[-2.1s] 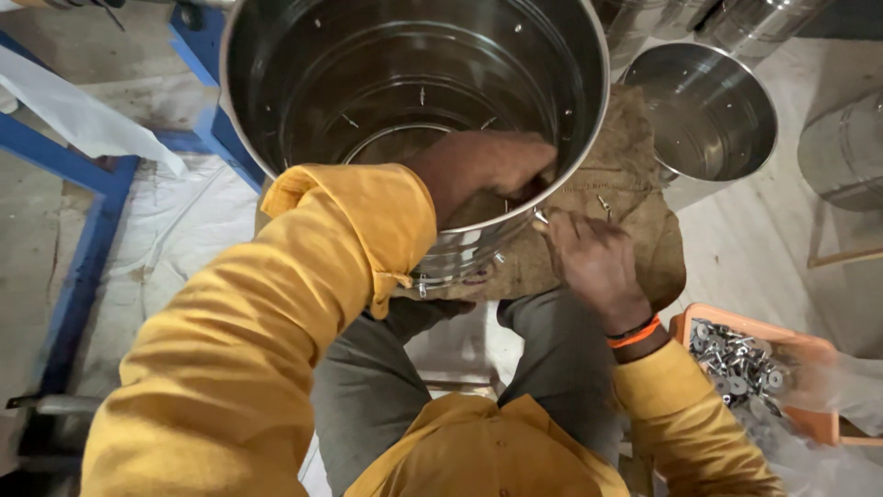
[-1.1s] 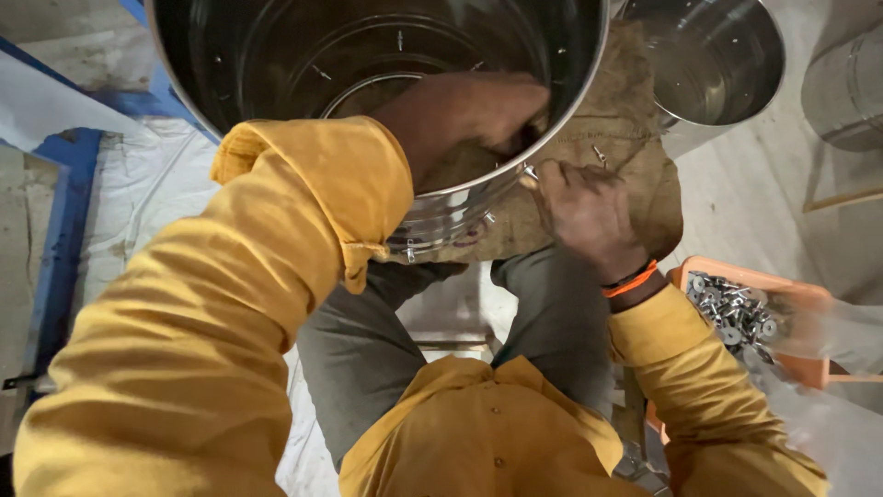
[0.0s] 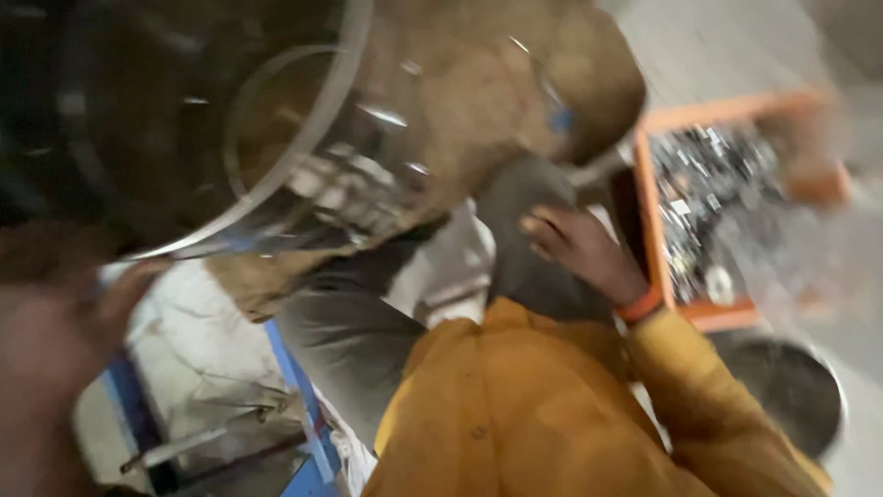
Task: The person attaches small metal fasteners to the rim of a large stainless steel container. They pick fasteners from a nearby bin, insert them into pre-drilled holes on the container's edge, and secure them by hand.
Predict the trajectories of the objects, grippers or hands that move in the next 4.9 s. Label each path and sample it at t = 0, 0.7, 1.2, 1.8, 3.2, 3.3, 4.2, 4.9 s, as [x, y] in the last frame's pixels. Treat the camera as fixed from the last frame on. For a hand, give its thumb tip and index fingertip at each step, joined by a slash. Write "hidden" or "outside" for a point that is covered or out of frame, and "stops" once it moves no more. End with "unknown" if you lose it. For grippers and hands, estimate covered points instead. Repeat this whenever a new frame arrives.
large stainless steel container: [193, 110] [368, 125] [381, 127] stops
round metal washer: hidden hidden hidden hidden hidden hidden [560, 245] [488, 265]
left hand: [191, 267]/[149, 236] [382, 186]/[329, 161] [369, 247]/[353, 213] [373, 245]/[375, 222] [433, 261]/[436, 245] [436, 262]/[439, 246] [530, 273]/[533, 256] [476, 263]/[483, 263]
right hand: [524, 223]/[530, 236] [731, 223]/[730, 219] [691, 233]/[687, 204] [673, 216]/[677, 203] [715, 190]/[708, 179] [715, 178]/[715, 167] [578, 259]/[571, 241] [538, 261]/[533, 251]

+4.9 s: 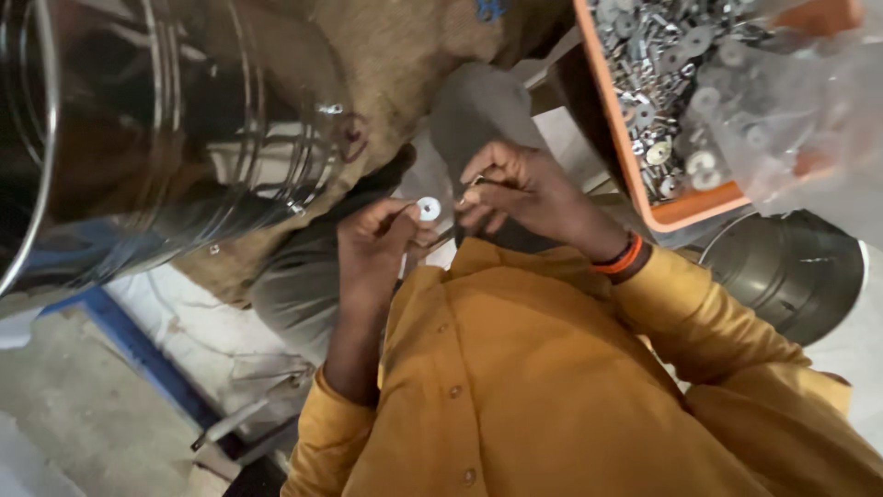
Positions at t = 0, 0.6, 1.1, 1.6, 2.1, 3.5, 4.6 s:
small metal eye fastener: [475, 184] [441, 204] [435, 207] [453, 219] [435, 211] [420, 199] [272, 59]
round metal washer: [428, 208] [429, 207] [440, 209] [443, 220] [426, 210] [412, 200] [268, 58]
left hand: [414, 210]/[423, 207] [417, 208]/[425, 204] [432, 219]/[430, 203] [436, 221]/[434, 215] [421, 214]/[418, 209] [400, 202]/[400, 206] [348, 293]/[350, 275]
right hand: [476, 190]/[467, 180] [453, 215]/[462, 200] [456, 205]/[454, 210] [496, 214]/[490, 198] [675, 99]/[669, 103] [431, 200]/[424, 190] [279, 65]/[310, 78]

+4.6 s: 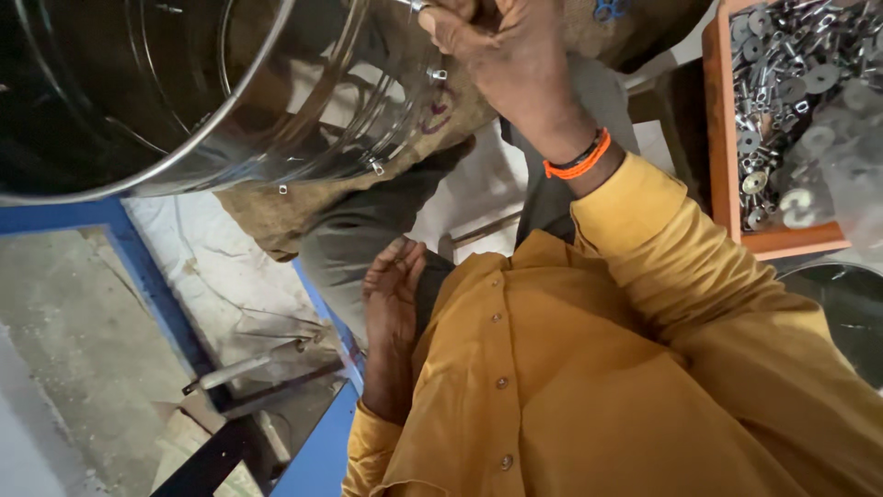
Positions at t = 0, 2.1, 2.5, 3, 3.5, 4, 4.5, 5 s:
large stainless steel container: [207, 76] [201, 62] [198, 82] [202, 89] [214, 80] [204, 79] [200, 77] [194, 62]
blue-handled scissors: [607, 8] hidden [421, 63] [430, 57] [435, 37] [436, 42] [430, 70] [423, 57]
small metal eye fastener: [417, 6] [521, 12] stops
round metal washer: [411, 4] [514, 13] stops
left hand: [396, 259]/[401, 243] [278, 57]/[260, 109] [251, 73]/[242, 116] [242, 88]/[242, 126] [259, 55]/[234, 126] [274, 52]/[256, 107] [273, 44]/[256, 83] [283, 29]/[257, 85]
right hand: [428, 13]/[453, 33] outside [516, 86]/[470, 60] [513, 79]/[460, 66] [484, 52]/[433, 19] [471, 46]/[465, 15] [438, 99]/[437, 74] [450, 37]/[450, 23]

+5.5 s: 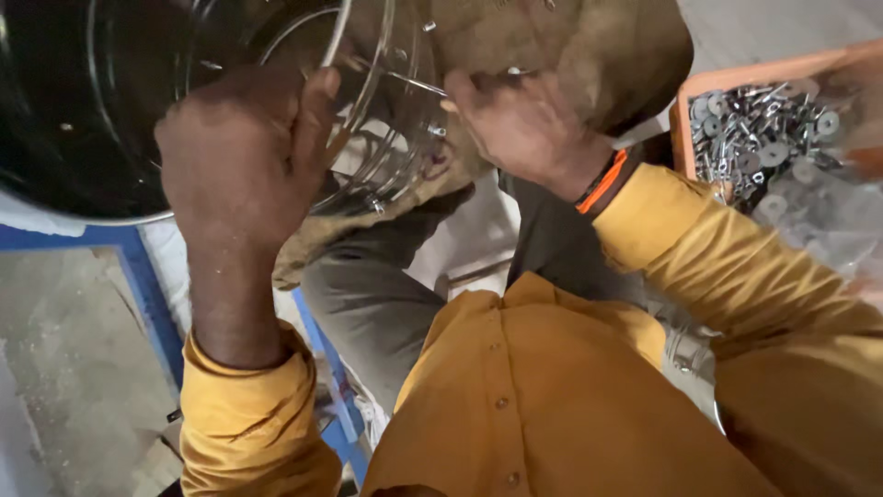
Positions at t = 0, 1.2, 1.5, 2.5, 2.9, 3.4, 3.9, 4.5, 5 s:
large stainless steel container: [235, 83] [232, 87] [234, 96] [239, 100] [242, 101] [225, 92] [218, 94] [190, 94] [234, 79]
blue-handled scissors: [435, 90] [438, 97] [409, 74] [443, 64] [452, 71] [449, 75] [451, 93] [454, 116] [594, 70]
left hand: [324, 69]/[305, 96] [324, 68]/[303, 93] [327, 67]/[308, 85] [331, 71]/[315, 68] [332, 64]/[311, 81] [320, 60]/[305, 70] [318, 48]/[302, 52] [313, 51]/[299, 58] [208, 55]/[237, 44]
right hand: [452, 102]/[470, 82] [440, 114]/[447, 117] [473, 110]/[456, 103] [497, 93]/[514, 83] [478, 82]/[484, 87] [457, 94]/[461, 76] [435, 77]/[435, 77] [444, 89]/[418, 103] [592, 94]/[578, 88]

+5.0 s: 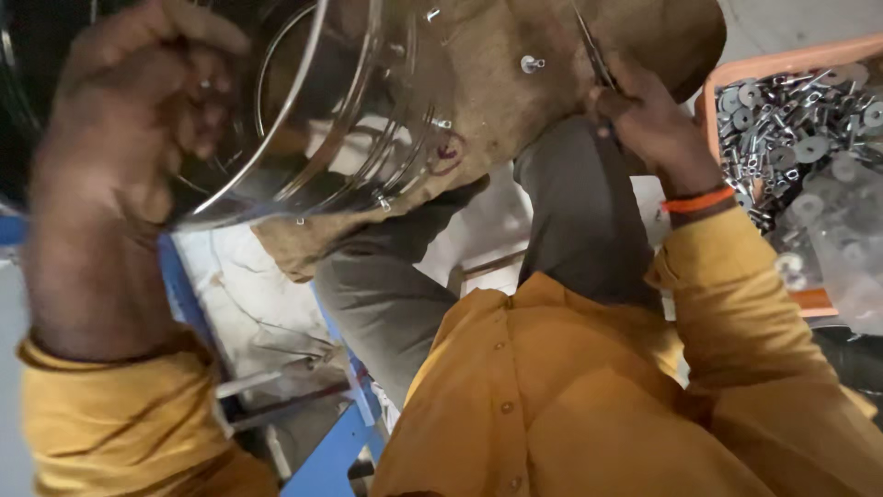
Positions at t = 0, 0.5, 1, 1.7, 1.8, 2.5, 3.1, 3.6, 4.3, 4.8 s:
blue-handled scissors: [597, 62] [585, 41] [577, 25] stops
small metal eye fastener: [535, 64] [535, 64] [494, 71] [408, 86] [405, 82] [400, 88] [400, 69] stops
round metal washer: [528, 64] [528, 64] [488, 71] [402, 87] [400, 83] [389, 84] [393, 70] stops
left hand: [194, 65]/[222, 53] [249, 15]/[267, 7] [278, 31]/[290, 35] [323, 113]/[354, 62] [323, 112]/[357, 71] [354, 96]/[373, 75] [380, 39]/[407, 40] [376, 81]/[392, 55] [377, 73]/[393, 38] [381, 72]/[398, 51]
right hand: [595, 87]/[581, 81] [567, 35]/[573, 20] [538, 77]/[531, 58] [419, 95]/[414, 69] [406, 88]/[410, 63] [401, 100]/[404, 74] [403, 76]/[404, 65] [409, 88]/[406, 61] [411, 86]/[431, 70] [409, 84]/[408, 67]

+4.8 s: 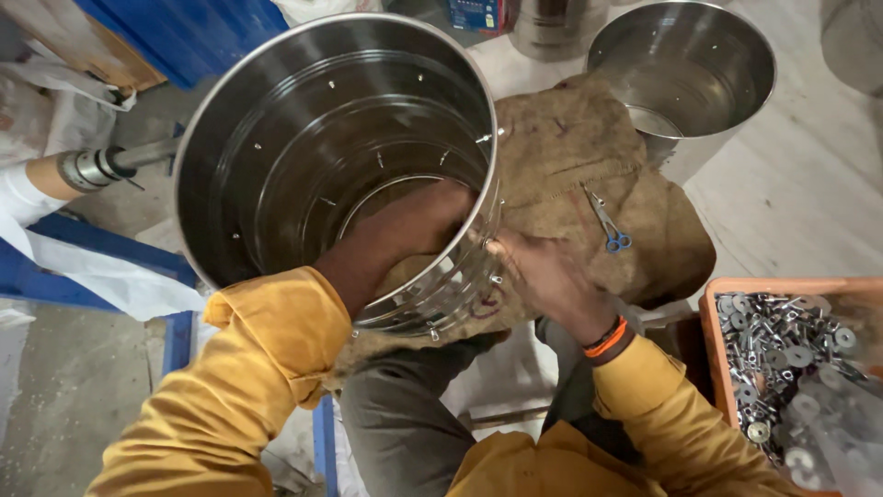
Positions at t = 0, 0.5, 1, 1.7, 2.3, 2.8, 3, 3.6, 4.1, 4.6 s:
left hand: [472, 239]/[488, 227] [467, 240]/[472, 219] [465, 243]/[475, 227] [468, 235]/[478, 220] [468, 237]/[475, 218] [469, 204]/[478, 216] [459, 239]/[475, 224] [458, 245]/[473, 223] [461, 239]/[476, 213] [450, 206]/[456, 188]
right hand: [494, 253]/[494, 240] [501, 255]/[502, 242] [504, 250]/[504, 242] [499, 255]/[498, 242] [499, 248]/[500, 242] [493, 225]/[497, 254] [493, 242]/[496, 255] [489, 244]/[503, 249] [498, 249]/[509, 244] [503, 253]/[511, 236]

